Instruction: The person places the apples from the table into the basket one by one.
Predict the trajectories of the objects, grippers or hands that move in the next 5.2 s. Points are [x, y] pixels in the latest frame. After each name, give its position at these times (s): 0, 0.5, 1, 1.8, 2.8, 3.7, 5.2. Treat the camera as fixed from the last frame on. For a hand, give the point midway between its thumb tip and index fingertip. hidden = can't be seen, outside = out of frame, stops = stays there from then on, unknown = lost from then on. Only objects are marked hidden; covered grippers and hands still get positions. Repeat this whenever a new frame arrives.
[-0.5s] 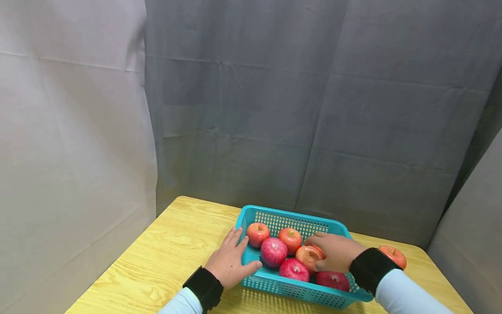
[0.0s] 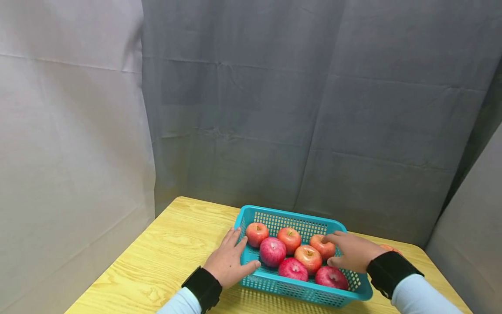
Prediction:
red-orange apple: [391, 253] [391, 253] [391, 253] [391, 253] [385, 255] [385, 255] [387, 272]
right hand: [329, 252] [343, 250] [362, 246] [376, 250] [381, 253] [380, 253] [381, 263]

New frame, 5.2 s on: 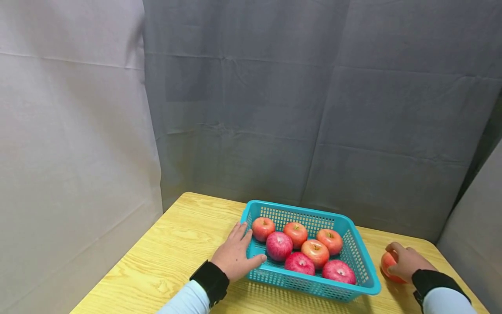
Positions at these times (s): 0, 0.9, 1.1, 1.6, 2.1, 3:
red-orange apple: [395, 267] [398, 271] [399, 270] [397, 261] [382, 248] hidden
right hand: [390, 258] [390, 262] [390, 260] [390, 252] [376, 245] unknown

